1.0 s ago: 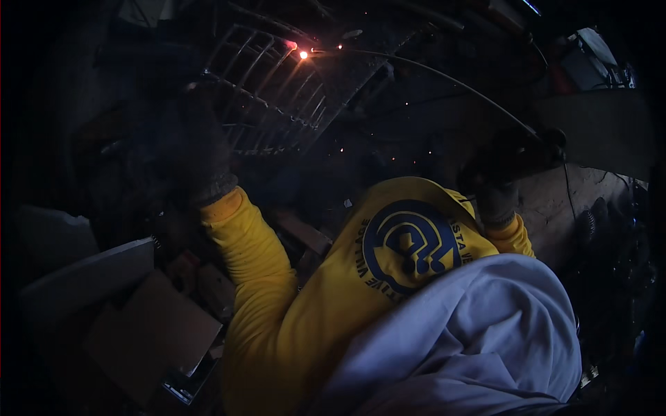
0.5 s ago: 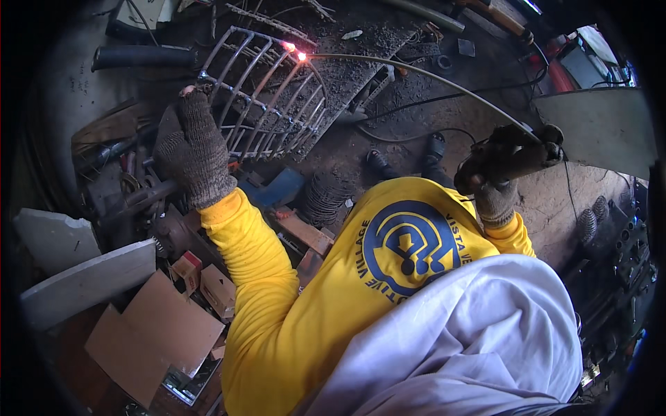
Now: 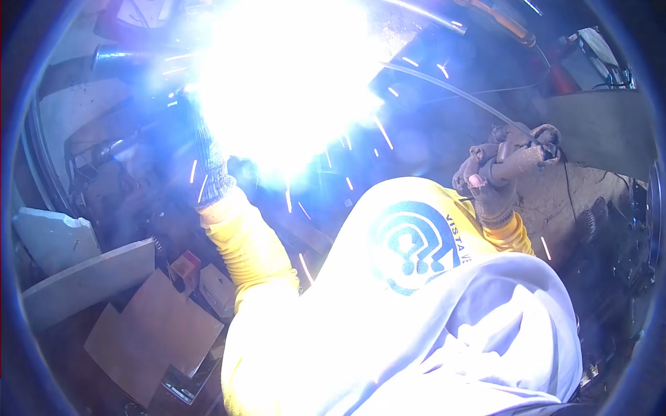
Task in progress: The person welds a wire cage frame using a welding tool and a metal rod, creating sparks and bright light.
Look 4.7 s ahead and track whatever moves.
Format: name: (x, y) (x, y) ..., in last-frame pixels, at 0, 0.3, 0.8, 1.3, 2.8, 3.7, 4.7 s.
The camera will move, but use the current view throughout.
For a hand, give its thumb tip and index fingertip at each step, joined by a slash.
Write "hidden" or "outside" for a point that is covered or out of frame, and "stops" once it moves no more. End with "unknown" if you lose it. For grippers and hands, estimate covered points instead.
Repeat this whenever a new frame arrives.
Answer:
left hand: (198, 95)/(178, 91) (199, 95)/(179, 89) (199, 93)/(185, 82) (192, 85)/(189, 85) (192, 79)/(191, 85) (200, 85)/(185, 76) (188, 76)/(186, 83)
right hand: (465, 175)/(479, 149) (479, 176)/(481, 145) (464, 174)/(476, 142) (466, 178)/(471, 147) (468, 178)/(474, 146) (473, 172)/(480, 147) (469, 178)/(471, 145)

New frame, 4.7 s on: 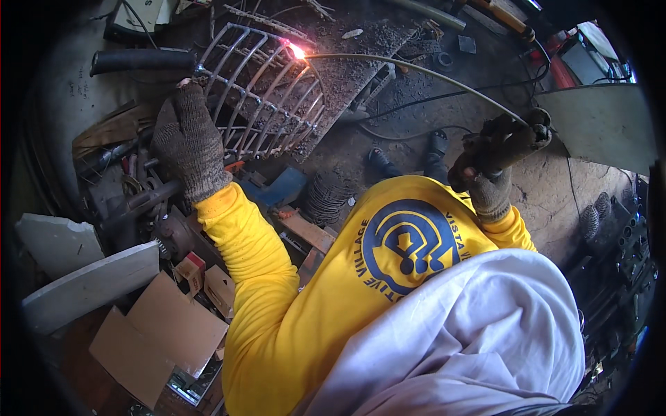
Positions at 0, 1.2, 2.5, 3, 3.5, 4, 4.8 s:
wire cage frame with black handle: (259, 92) (261, 94) (251, 92) (253, 87) (250, 91) (243, 110) (249, 86)
welding electrode holder with rod: (506, 142) (514, 148) (506, 149) (512, 153) (510, 165) (522, 142) (497, 163)
left hand: (188, 83)/(186, 89) (198, 93)/(184, 79) (185, 84)/(181, 93) (209, 78)/(195, 87) (195, 81)/(191, 82) (188, 114)/(182, 106) (194, 76)/(187, 82)
right hand: (465, 174)/(468, 142) (473, 167)/(479, 140) (459, 173)/(469, 146) (453, 170)/(468, 146) (461, 176)/(483, 145) (483, 160)/(495, 131) (449, 177)/(470, 146)

